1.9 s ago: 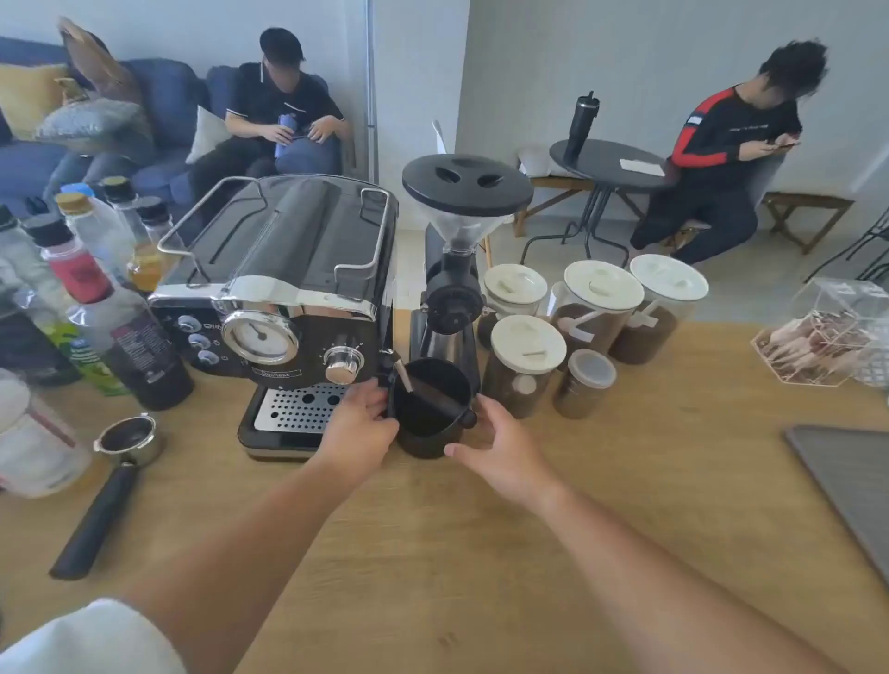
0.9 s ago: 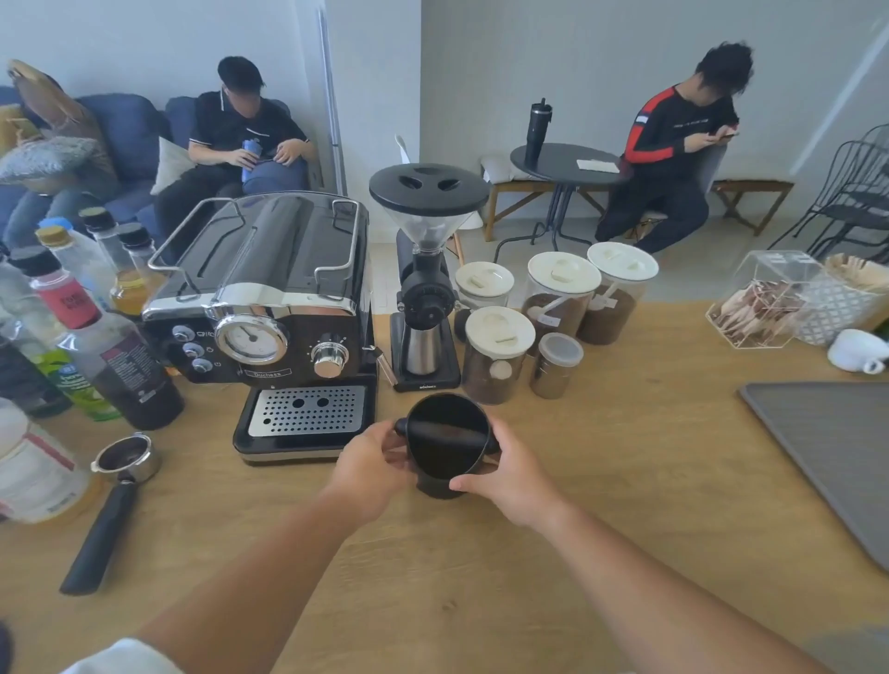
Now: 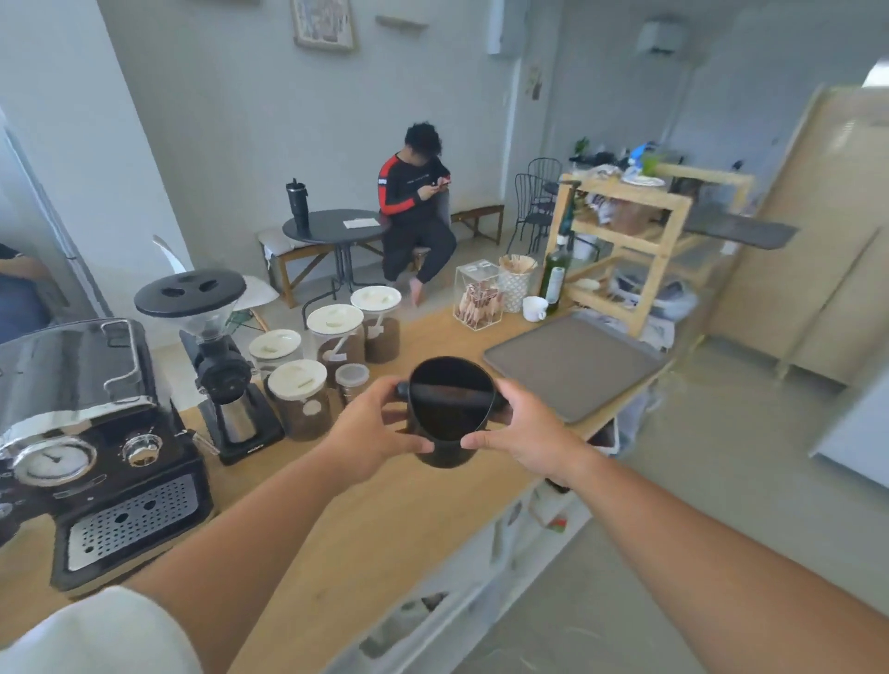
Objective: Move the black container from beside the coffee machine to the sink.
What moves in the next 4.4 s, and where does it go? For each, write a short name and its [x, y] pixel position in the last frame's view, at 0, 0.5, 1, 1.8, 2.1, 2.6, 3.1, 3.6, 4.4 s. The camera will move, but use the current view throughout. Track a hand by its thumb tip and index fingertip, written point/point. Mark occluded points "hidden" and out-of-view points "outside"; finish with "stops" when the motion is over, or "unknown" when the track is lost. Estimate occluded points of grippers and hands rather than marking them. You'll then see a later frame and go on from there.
black container with crossbar: [449, 409] [704, 385] outside outside outside outside outside outside outside
left hand: [432, 451]/[418, 386] [680, 418]/[678, 356] outside outside outside outside outside outside outside
right hand: [461, 443]/[465, 386] [721, 426]/[727, 367] outside outside outside outside outside outside outside

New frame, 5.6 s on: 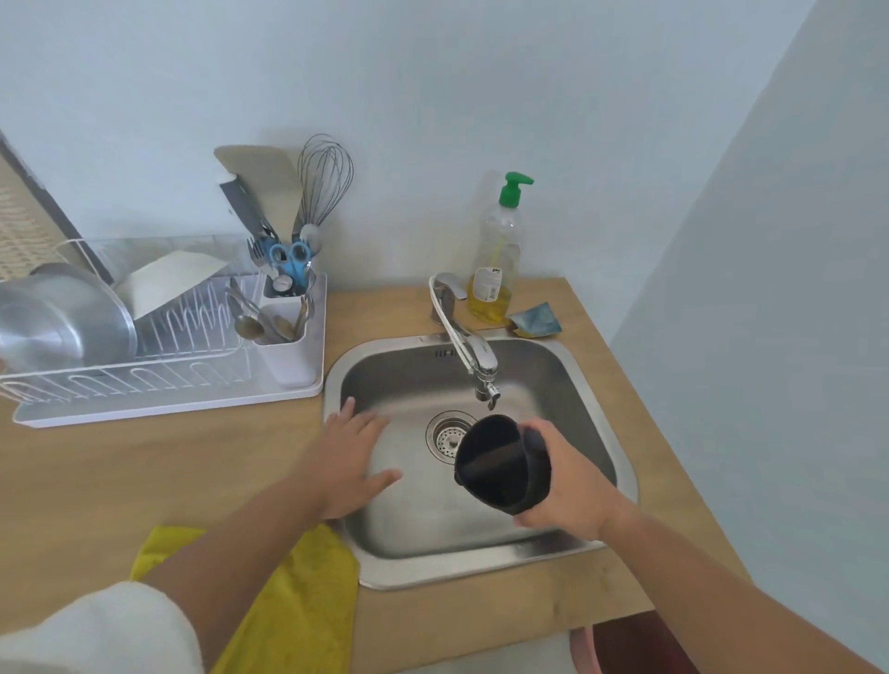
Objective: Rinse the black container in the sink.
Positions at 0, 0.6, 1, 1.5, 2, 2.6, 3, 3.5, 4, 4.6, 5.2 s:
black container with crossbar: [501, 464] [498, 411] [481, 414] [482, 424] [492, 411] [493, 434] [474, 470] [473, 491] [469, 464] [471, 461] [491, 462]
left hand: [402, 467]/[385, 410] [374, 473]/[351, 414] stops
right hand: [513, 524]/[510, 435] [519, 443]/[499, 387] [548, 452]/[498, 413] [542, 453]/[491, 415] [530, 445]/[487, 404] [527, 464]/[488, 411] [496, 507]/[475, 445] [489, 508]/[459, 459] [481, 505]/[469, 439] [488, 505]/[479, 425] [508, 510]/[507, 461]

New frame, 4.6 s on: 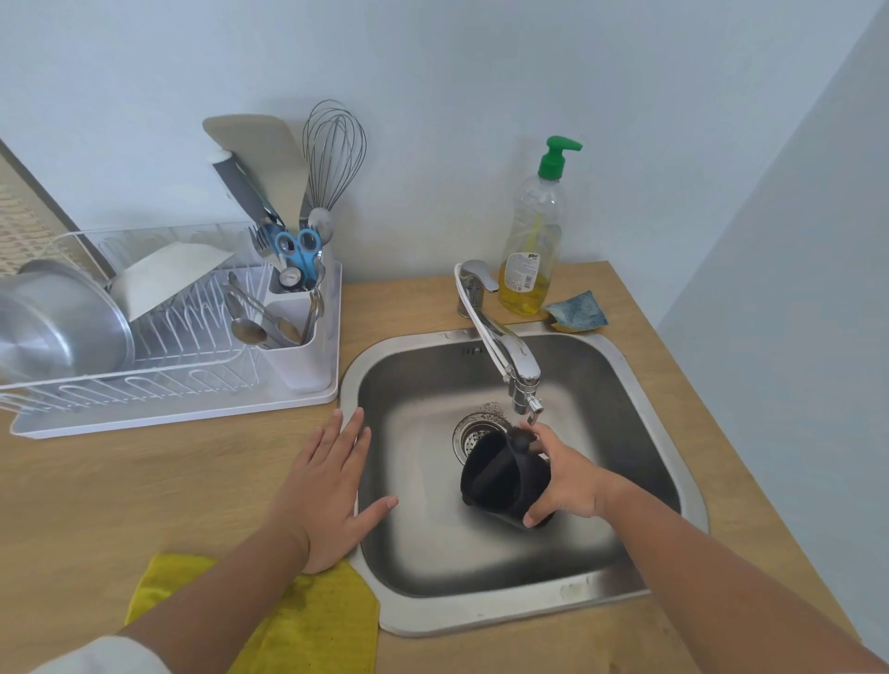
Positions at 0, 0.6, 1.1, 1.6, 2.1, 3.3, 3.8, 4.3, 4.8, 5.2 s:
black container with crossbar: [506, 477] [527, 476] [522, 471] [522, 468] [504, 464] [503, 471] [510, 452] [497, 473] [515, 463] [560, 461]
left hand: [392, 493]/[368, 425] [392, 489]/[365, 425] [440, 347]/[437, 340] [501, 295]/[491, 293] [477, 267]/[480, 270] [492, 481]/[492, 467] [466, 437]/[475, 430] [453, 452]/[446, 427] [473, 483]/[487, 452] [500, 496]/[515, 472]
right hand: [527, 531]/[514, 435] [549, 534]/[546, 474] [555, 499]/[540, 480] [550, 471]/[547, 462] [535, 464]/[521, 438] [529, 477]/[527, 463] [528, 458]/[516, 438] [520, 485]/[498, 466] [520, 469]/[519, 437] [550, 471]/[554, 420]

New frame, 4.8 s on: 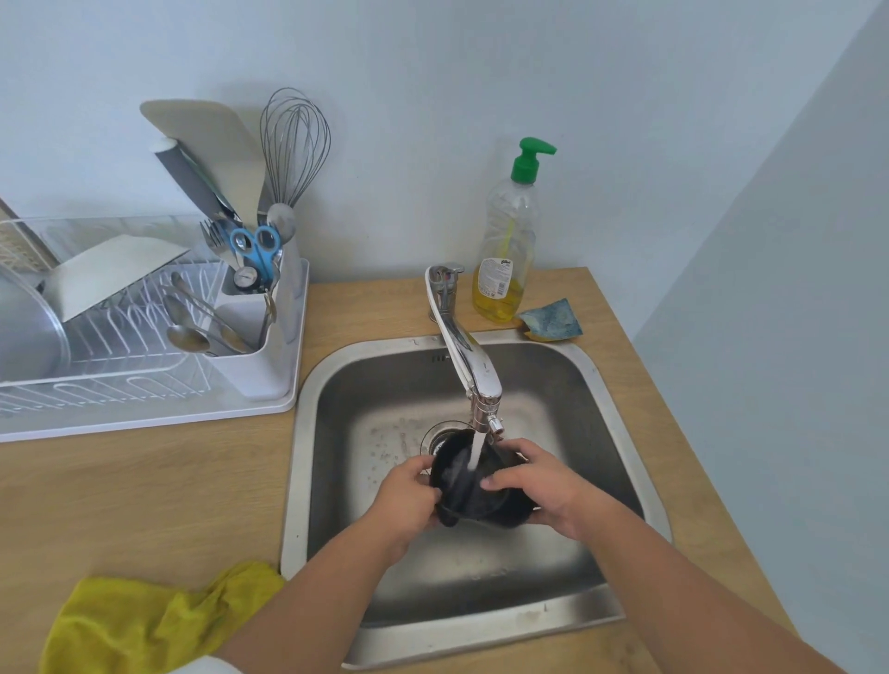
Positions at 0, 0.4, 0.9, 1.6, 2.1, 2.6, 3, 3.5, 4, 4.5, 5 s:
black container with crossbar: [479, 479] [524, 480] [533, 439] [447, 477] [446, 469] [448, 473] [449, 469] [445, 470] [471, 488] [455, 481] [465, 477]
left hand: [436, 499]/[452, 467] [462, 514]/[479, 489] [461, 511]/[461, 494] [435, 449]/[442, 454] [444, 430]/[440, 432] [436, 437]/[448, 456] [437, 434]/[453, 457] [424, 449]/[449, 464] [458, 454]/[474, 469] [436, 454]/[461, 471] [452, 498]/[471, 488]
right hand: [483, 488]/[485, 452] [513, 492]/[520, 437] [531, 489]/[530, 414] [480, 483]/[472, 451] [474, 521]/[452, 498] [480, 519]/[453, 516] [496, 500]/[471, 476] [489, 483]/[480, 483] [477, 455]/[484, 483] [485, 472]/[473, 475] [486, 474]/[481, 458]

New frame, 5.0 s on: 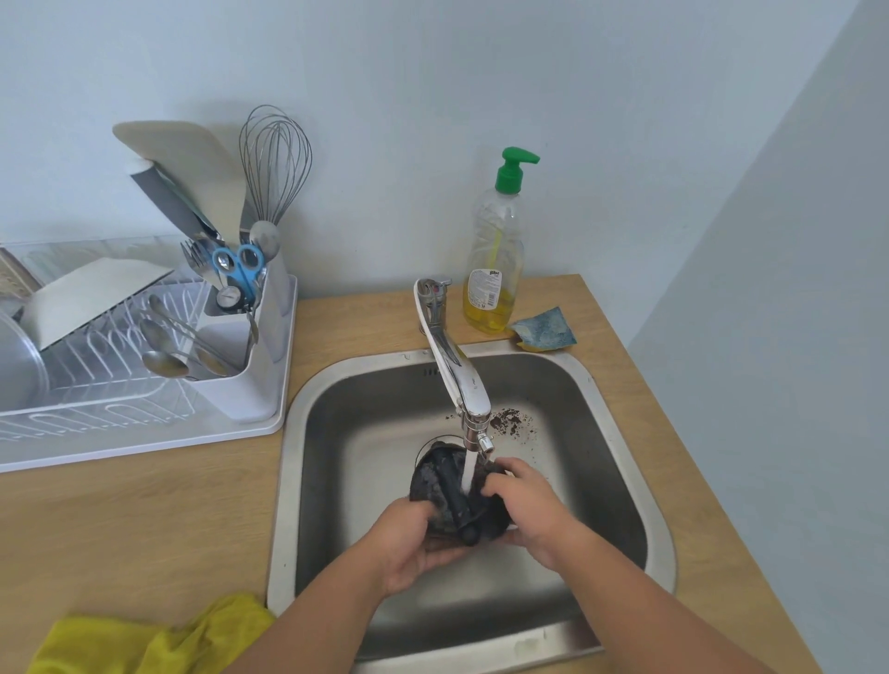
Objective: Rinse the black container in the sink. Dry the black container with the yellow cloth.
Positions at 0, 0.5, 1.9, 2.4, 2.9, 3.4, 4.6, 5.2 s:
black container with crossbar: [460, 495] [495, 494] [484, 504] [527, 447] [528, 438] [529, 503] [514, 479] [442, 532]
left hand: [447, 517]/[466, 506] [444, 562]/[455, 532] [445, 527]/[443, 532] [378, 486]/[423, 461] [429, 477]/[444, 478] [393, 462]/[415, 429] [411, 355]/[454, 305] [382, 545]/[408, 481]
right hand: [481, 492]/[476, 475] [507, 476]/[512, 472] [499, 495]/[497, 499] [526, 459]/[547, 395] [531, 483]/[538, 411] [553, 478]/[572, 449] [546, 475]/[549, 447] [473, 531]/[458, 529]

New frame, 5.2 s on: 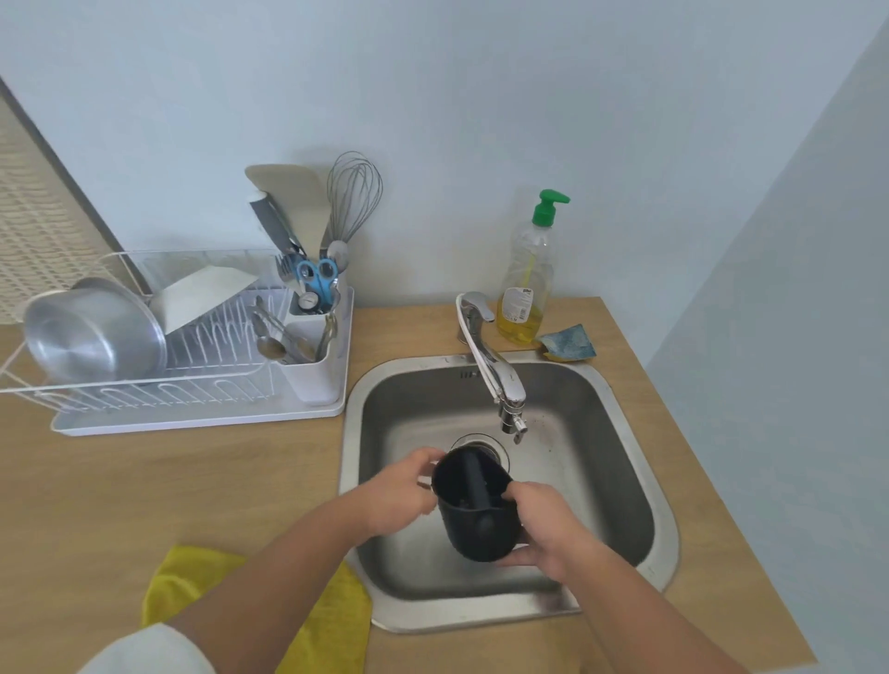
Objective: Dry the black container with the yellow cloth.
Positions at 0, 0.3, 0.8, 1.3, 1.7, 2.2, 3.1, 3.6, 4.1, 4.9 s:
black container with crossbar: [476, 503] [423, 476] [382, 463] [417, 430] [404, 452] [317, 456] [210, 511] [250, 508] [258, 506] [299, 492]
yellow cloth: [285, 618] [285, 618] [285, 618] [285, 618] [285, 618] [278, 640] [319, 517] [321, 456] [299, 462] [335, 444]
left hand: [428, 507]/[448, 460] [393, 492]/[419, 429] [387, 499]/[383, 404] [427, 481]/[403, 390] [378, 467]/[402, 421] [281, 488]/[306, 420] [139, 475]/[243, 464] [201, 467]/[280, 466] [207, 474]/[288, 480] [251, 452]/[318, 461]
right hand: [503, 503]/[490, 503] [456, 476]/[442, 466] [450, 475]/[447, 454] [486, 496]/[484, 484] [485, 528]/[466, 501] [307, 640]/[328, 597] [279, 575]/[212, 595] [267, 620]/[274, 579] [248, 601]/[257, 587] [322, 559]/[309, 571]

